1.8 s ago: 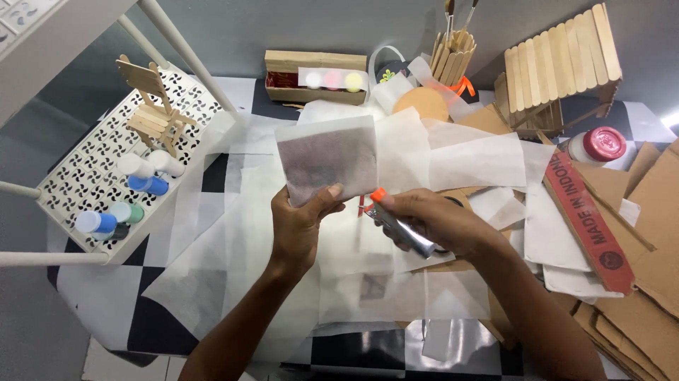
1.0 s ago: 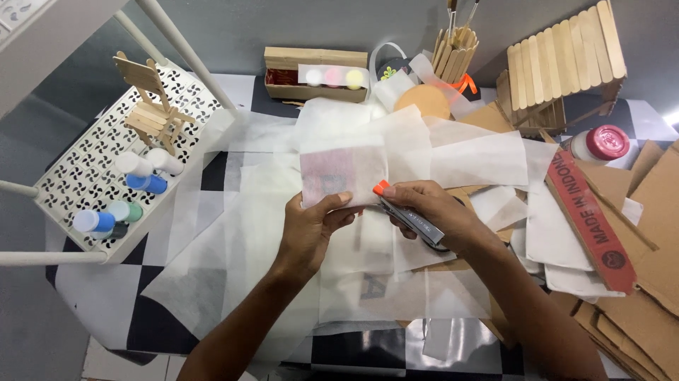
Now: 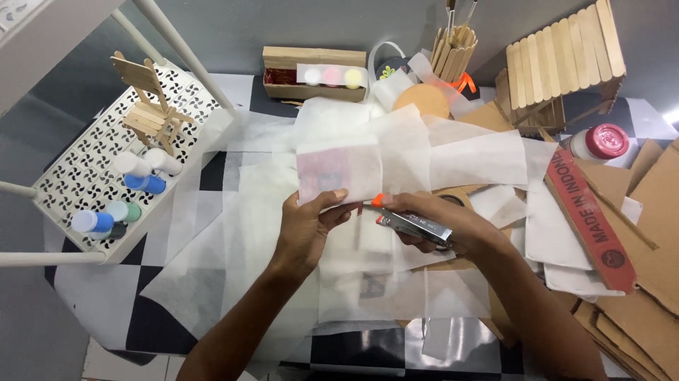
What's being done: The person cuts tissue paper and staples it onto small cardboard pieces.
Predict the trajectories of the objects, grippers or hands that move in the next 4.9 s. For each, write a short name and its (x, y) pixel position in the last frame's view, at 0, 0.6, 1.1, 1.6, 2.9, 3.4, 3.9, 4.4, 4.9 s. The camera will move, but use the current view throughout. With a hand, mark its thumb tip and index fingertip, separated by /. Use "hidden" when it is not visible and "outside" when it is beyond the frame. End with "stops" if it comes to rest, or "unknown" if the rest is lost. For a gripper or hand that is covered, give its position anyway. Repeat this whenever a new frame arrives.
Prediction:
tissue-wrapped cardboard piece: (339, 173) (351, 180) (352, 182) (354, 183) (366, 164) (350, 149) (345, 147) (350, 149) (355, 151)
metal stapler with orange tips: (411, 222) (411, 217) (410, 216) (409, 217) (448, 160) (403, 195) (405, 192) (400, 192) (409, 186)
left hand: (345, 193)/(331, 192) (357, 199)/(343, 197) (358, 197)/(347, 196) (358, 199)/(347, 198) (354, 185)/(346, 170) (351, 185)/(342, 170) (348, 180)/(341, 170) (348, 179)/(346, 177) (354, 189)/(350, 181)
right hand: (380, 197)/(395, 227) (380, 187)/(392, 215) (378, 191)/(393, 218) (379, 192)/(392, 213) (409, 179)/(425, 163) (360, 205)/(383, 194) (362, 204)/(383, 192) (362, 210)/(380, 195) (366, 204)/(386, 187)

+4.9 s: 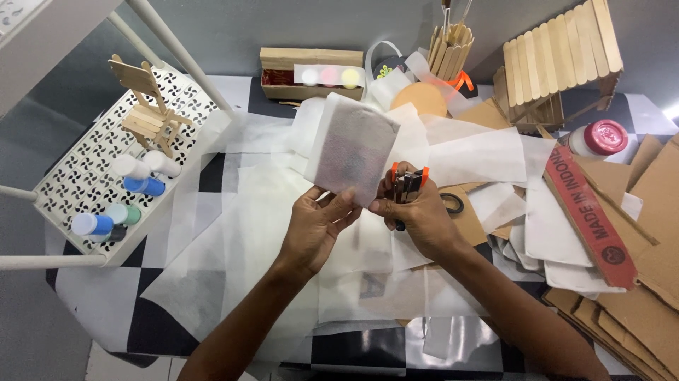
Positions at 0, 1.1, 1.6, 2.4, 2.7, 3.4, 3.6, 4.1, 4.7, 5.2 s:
tissue-wrapped cardboard piece: (353, 150) (357, 152) (358, 153) (336, 147) (337, 149) (345, 158) (346, 159) (349, 164) (361, 182) (360, 185)
metal stapler with orange tips: (407, 185) (415, 187) (415, 187) (386, 220) (389, 218) (387, 227) (388, 228) (391, 229) (401, 228) (400, 226)
left hand: (352, 188)/(348, 180) (362, 197)/(352, 181) (362, 197)/(354, 181) (348, 189)/(338, 179) (351, 190)/(337, 179) (359, 196)/(347, 188) (359, 196)/(347, 189) (360, 203)/(349, 198) (363, 208)/(353, 206) (363, 209)/(354, 206)
right hand: (365, 204)/(384, 186) (372, 199)/(393, 186) (373, 199)/(394, 185) (379, 186)/(368, 210) (372, 189)/(365, 211) (367, 195)/(367, 213) (367, 195)/(368, 214) (365, 198)/(371, 218) (369, 197)/(375, 217) (367, 195)/(376, 220)

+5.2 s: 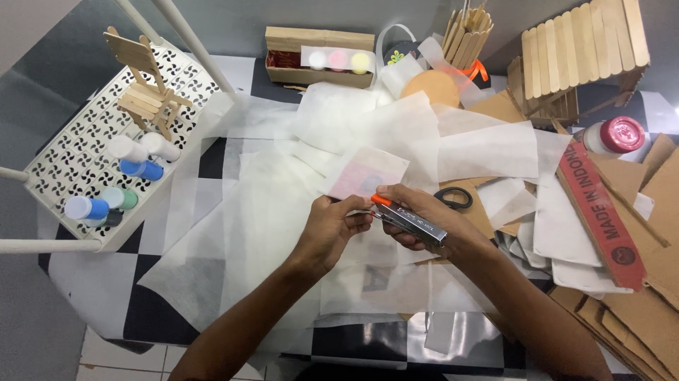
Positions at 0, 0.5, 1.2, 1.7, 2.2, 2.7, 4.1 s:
tissue-wrapped cardboard piece: (367, 177) (365, 178) (367, 175) (341, 133) (360, 147) (336, 145) (385, 142)
metal stapler with orange tips: (408, 220) (408, 220) (406, 227) (410, 191) (434, 173) (386, 217) (390, 228)
left hand: (370, 201)/(360, 197) (369, 204)/(361, 199) (370, 203)/(362, 198) (359, 182)/(348, 169) (358, 165)/(353, 156) (325, 153)/(318, 144) (349, 173)/(342, 157)
right hand: (376, 188)/(384, 213) (375, 185)/(388, 215) (375, 194)/(382, 215) (414, 149)/(389, 170) (399, 183)/(417, 156) (384, 231)/(373, 203) (429, 155)/(415, 150)

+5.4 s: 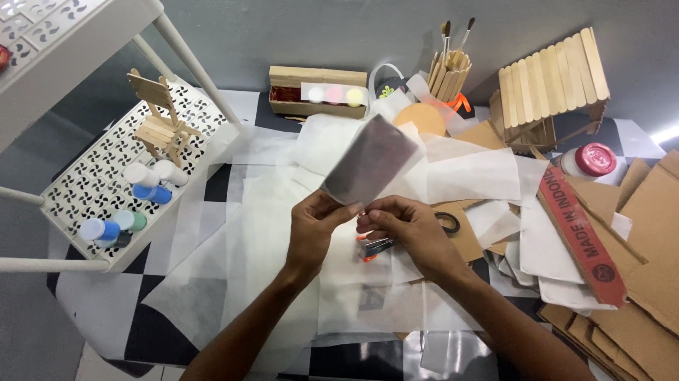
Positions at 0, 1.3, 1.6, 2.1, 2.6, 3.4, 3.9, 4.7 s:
tissue-wrapped cardboard piece: (372, 162) (375, 165) (373, 161) (383, 169) (373, 176) (362, 170) (335, 164) (339, 168)
left hand: (361, 209)/(355, 193) (366, 211)/(359, 196) (353, 204)/(351, 191) (369, 215)/(363, 194) (371, 218)/(367, 201) (371, 207)/(367, 195) (357, 202)/(359, 198) (359, 207)/(362, 203)
right hand: (368, 213)/(363, 208) (363, 215)/(383, 182) (397, 187)/(396, 179) (398, 186)/(401, 176) (393, 190)/(395, 183) (374, 215)/(377, 220) (378, 209)/(377, 188) (376, 210)/(376, 203)

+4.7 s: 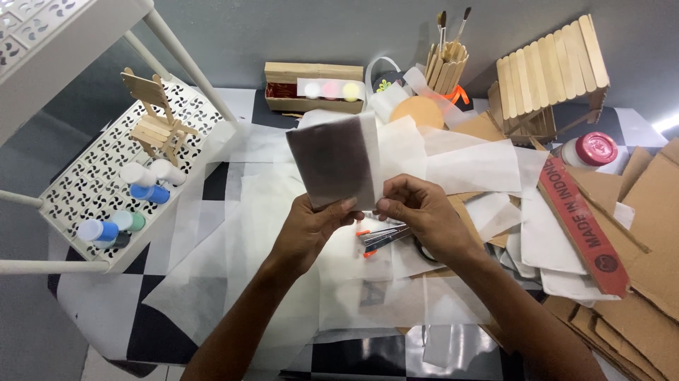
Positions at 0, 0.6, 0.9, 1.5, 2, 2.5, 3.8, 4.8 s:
tissue-wrapped cardboard piece: (335, 163) (327, 169) (329, 167) (326, 167) (328, 167) (334, 169) (319, 163) (333, 176)
metal stapler with orange tips: (383, 239) (383, 239) (383, 239) (383, 239) (383, 239) (383, 239) (380, 220) (392, 225)
left hand: (357, 202)/(360, 198) (361, 206)/(361, 190) (361, 206)/(363, 190) (359, 211)/(360, 191) (361, 213)/(361, 192) (360, 213)/(363, 199) (348, 199)/(343, 189) (354, 211)/(350, 205)
right hand: (374, 205)/(373, 197) (382, 196)/(382, 177) (381, 199)/(383, 179) (379, 198)/(378, 197) (375, 206)/(371, 203) (374, 210)/(370, 209) (376, 241)/(376, 228) (374, 215)/(381, 230)

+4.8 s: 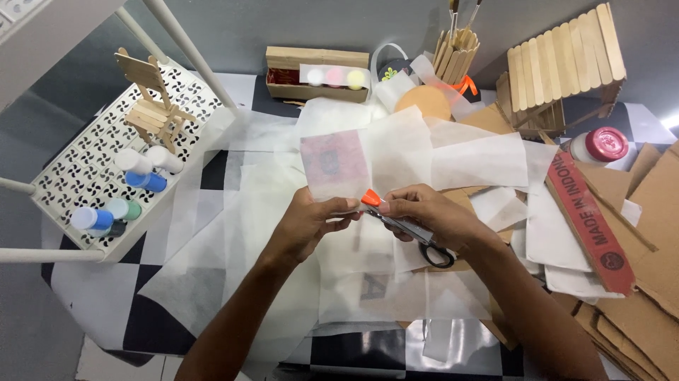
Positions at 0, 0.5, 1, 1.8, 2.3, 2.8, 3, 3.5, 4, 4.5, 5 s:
tissue-wrapped cardboard piece: (336, 167) (337, 169) (342, 172) (348, 178) (351, 180) (347, 172) (324, 155) (332, 158) (364, 182) (357, 207) (367, 201)
metal stapler with orange tips: (397, 219) (396, 218) (398, 222) (402, 223) (402, 221) (399, 228) (402, 208) (390, 242) stops
left hand: (358, 204)/(353, 197) (358, 204)/(355, 196) (356, 207)/(355, 198) (360, 209)/(361, 201) (362, 209)/(365, 202) (353, 207)/(355, 200) (344, 192)/(340, 183) (351, 196)/(346, 185) (371, 216)/(379, 199) (358, 197)/(350, 170) (368, 209)/(370, 200)
right hand: (378, 208)/(385, 224) (377, 205)/(388, 222) (378, 206)/(391, 224) (380, 207)/(398, 223) (381, 206)/(398, 223) (376, 214)/(394, 232) (396, 191)/(393, 217) (382, 207)/(384, 188) (389, 186)/(396, 172) (383, 209)/(376, 200) (383, 210)/(373, 189)

